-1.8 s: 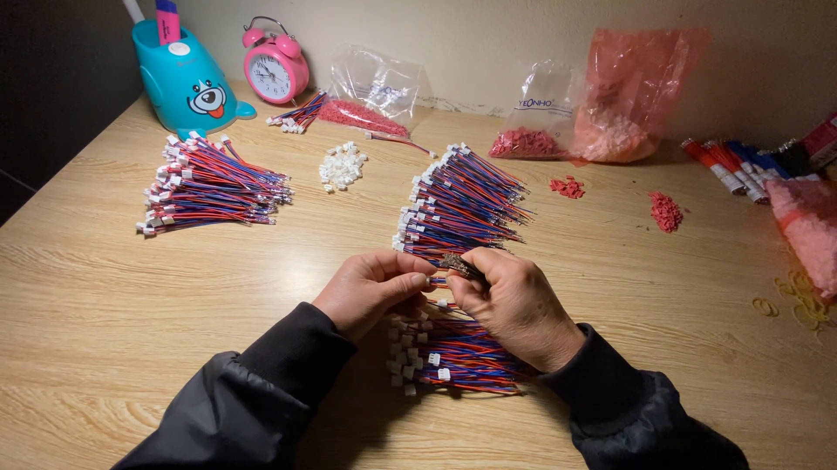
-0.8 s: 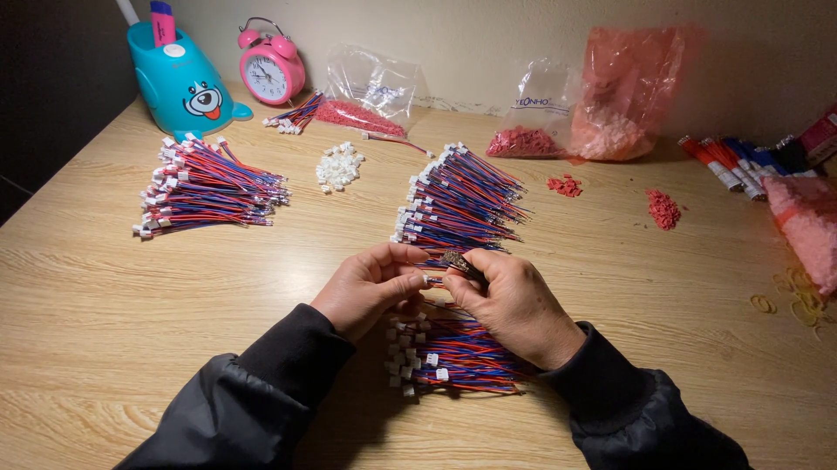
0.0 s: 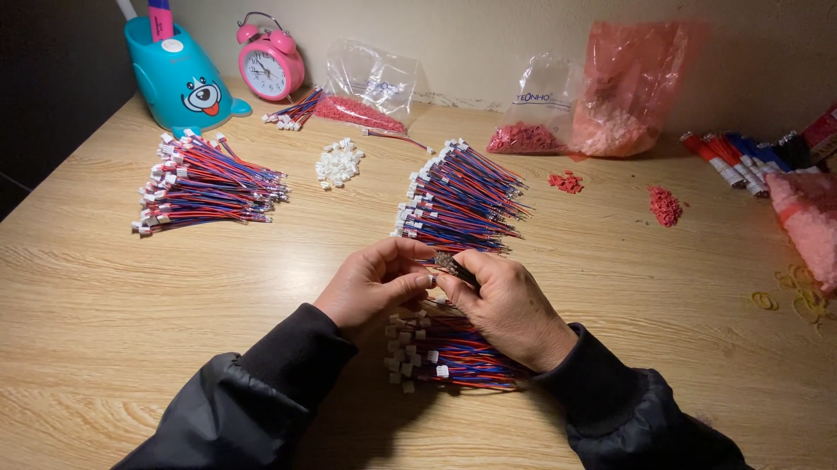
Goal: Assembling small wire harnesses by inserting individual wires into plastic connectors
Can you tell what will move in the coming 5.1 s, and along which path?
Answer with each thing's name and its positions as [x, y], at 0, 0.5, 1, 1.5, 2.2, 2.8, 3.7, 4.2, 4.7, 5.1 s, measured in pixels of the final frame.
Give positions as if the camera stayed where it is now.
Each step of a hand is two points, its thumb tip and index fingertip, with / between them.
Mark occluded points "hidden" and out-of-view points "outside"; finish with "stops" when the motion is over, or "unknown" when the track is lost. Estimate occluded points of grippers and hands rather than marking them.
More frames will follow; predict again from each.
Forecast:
bundle of black wires: [455, 268] [516, 215] [469, 250] [464, 259] [463, 266] [468, 261] [472, 257] [461, 264] [466, 249] [514, 213]
red and blue wire harness with white connector: [437, 278] [454, 276] hidden hidden hidden hidden hidden hidden hidden hidden
red and blue wire harness with white connector: hidden [477, 303] [462, 304] [455, 301] [442, 275] [443, 274] [444, 271] [442, 273] [452, 279] [461, 283]
left hand: [434, 279]/[432, 251] [414, 263]/[421, 248] [438, 302]/[436, 300] [438, 309]/[439, 302] [436, 273]/[442, 261] [437, 273]/[437, 266] [432, 268]/[434, 258] [437, 270]/[437, 258] [436, 264]/[437, 253] [420, 267]/[428, 246]
right hand: [446, 279]/[446, 280] [503, 218]/[500, 227] [461, 253]/[467, 266] [455, 260]/[462, 274] [446, 269]/[453, 287] [451, 263]/[452, 276] [458, 270]/[453, 269] [453, 272]/[449, 275] [461, 257]/[460, 270] [500, 218]/[491, 228]

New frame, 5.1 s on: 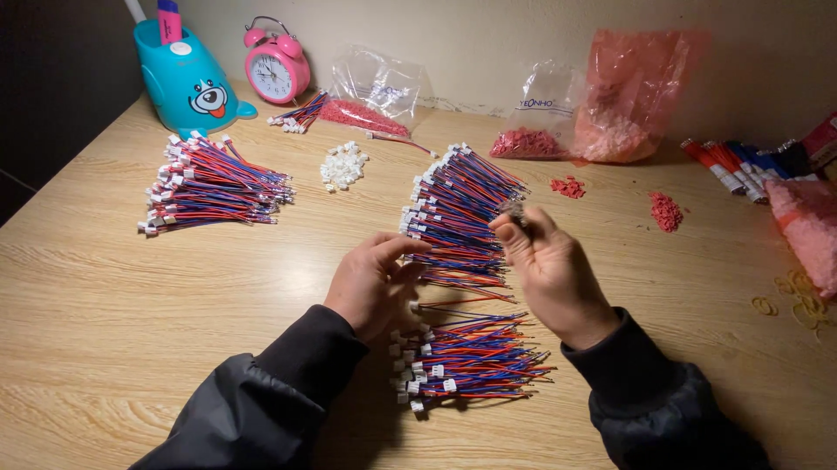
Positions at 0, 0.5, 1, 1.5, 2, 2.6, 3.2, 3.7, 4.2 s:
bundle of black wires: [518, 217] [465, 268] [460, 269] [470, 266] [469, 263] [461, 269] stops
red and blue wire harness with white connector: [455, 303] [449, 300] [443, 281] stops
left hand: [423, 270]/[431, 249] [415, 299]/[425, 293] [438, 285]/[438, 278] [435, 281]/[437, 277] [426, 272]/[429, 266] [430, 274]/[435, 269] stops
right hand: [504, 222]/[495, 232] [449, 275]/[458, 294] [448, 279]/[456, 296] [452, 272]/[452, 278] [459, 266]/[455, 273] [457, 282]/[459, 285] [459, 286]/[460, 288] [458, 281]/[461, 286] [456, 278]/[464, 285]

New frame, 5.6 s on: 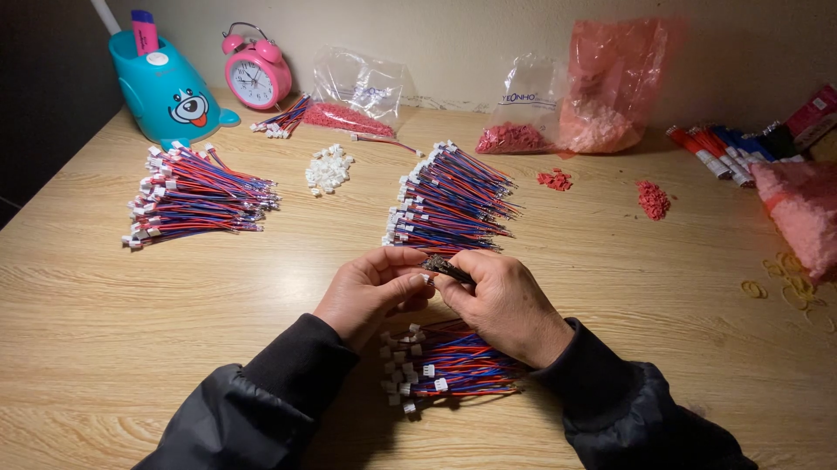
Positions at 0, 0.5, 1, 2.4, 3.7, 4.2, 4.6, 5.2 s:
bundle of black wires: [449, 269] [447, 265] [476, 234] [456, 263] [458, 260] [455, 260] [453, 262] [468, 240]
left hand: [429, 277]/[427, 255] [429, 275]/[426, 253] [409, 294]/[418, 266] [428, 280]/[426, 272] [415, 266]/[420, 267] [419, 268]/[423, 266] [419, 265]/[424, 263] [416, 267]/[417, 261]
right hand: [446, 278]/[447, 285] [442, 272]/[443, 279] [467, 238]/[465, 247] [434, 274]/[437, 280] [437, 277]/[440, 276] [440, 275]/[446, 279] [442, 276]/[447, 278] [458, 239]/[452, 265]

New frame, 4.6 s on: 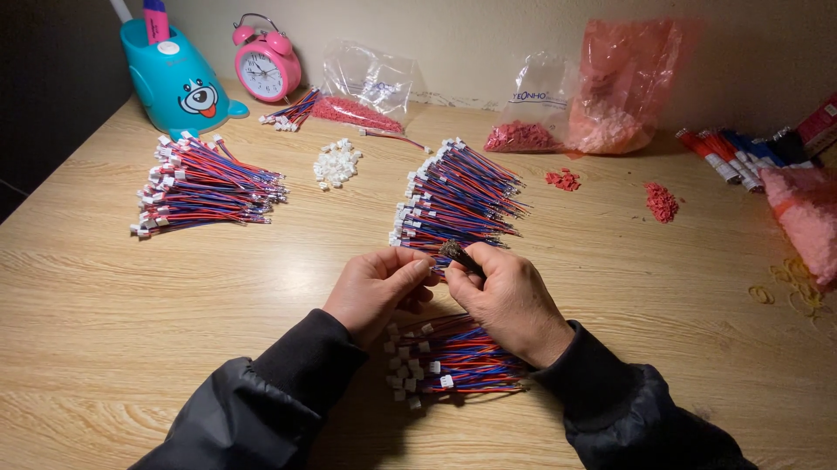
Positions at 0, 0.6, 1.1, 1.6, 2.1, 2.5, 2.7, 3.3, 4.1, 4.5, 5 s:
bundle of black wires: [462, 258] [478, 237] [456, 263] [457, 271] [461, 267] [461, 269] [461, 269] [460, 268] [460, 267] [453, 272] [470, 241]
red and blue wire harness with white connector: [438, 270] [450, 276] [439, 289] hidden hidden hidden hidden hidden hidden hidden hidden
red and blue wire harness with white connector: hidden hidden [452, 316] [442, 297] [436, 286] [435, 282] [435, 282] [437, 281] [436, 281] [438, 285] [451, 283]
left hand: [427, 262]/[431, 259] [423, 263]/[424, 257] [428, 324]/[427, 307] [436, 329]/[430, 319] [425, 290]/[425, 273] [426, 281]/[423, 255] [426, 282]/[423, 256] [427, 279]/[423, 256] [428, 280]/[423, 258] [430, 283]/[426, 257] [419, 272]/[415, 246]
right hand: [450, 272]/[455, 275] [468, 236]/[461, 262] [449, 272]/[446, 280] [442, 282]/[443, 289] [437, 274]/[441, 286] [446, 280]/[445, 282] [448, 280]/[448, 282] [450, 280]/[452, 282] [450, 279]/[454, 284] [446, 286]/[453, 290] [465, 247]/[463, 260]

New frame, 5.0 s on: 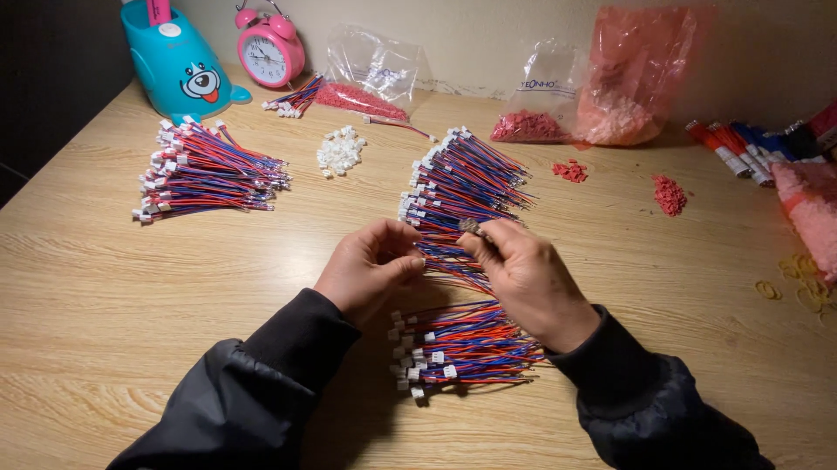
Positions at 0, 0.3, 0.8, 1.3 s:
bundle of black wires: [476, 231] [451, 258] [462, 262] [457, 264]
left hand: [423, 262]/[419, 236] [403, 280]/[408, 252] [404, 310]/[408, 300] [409, 296]/[407, 287]
right hand: [471, 237]/[468, 250] [449, 267]/[450, 273] [458, 270]/[461, 276] [453, 276]/[452, 283]

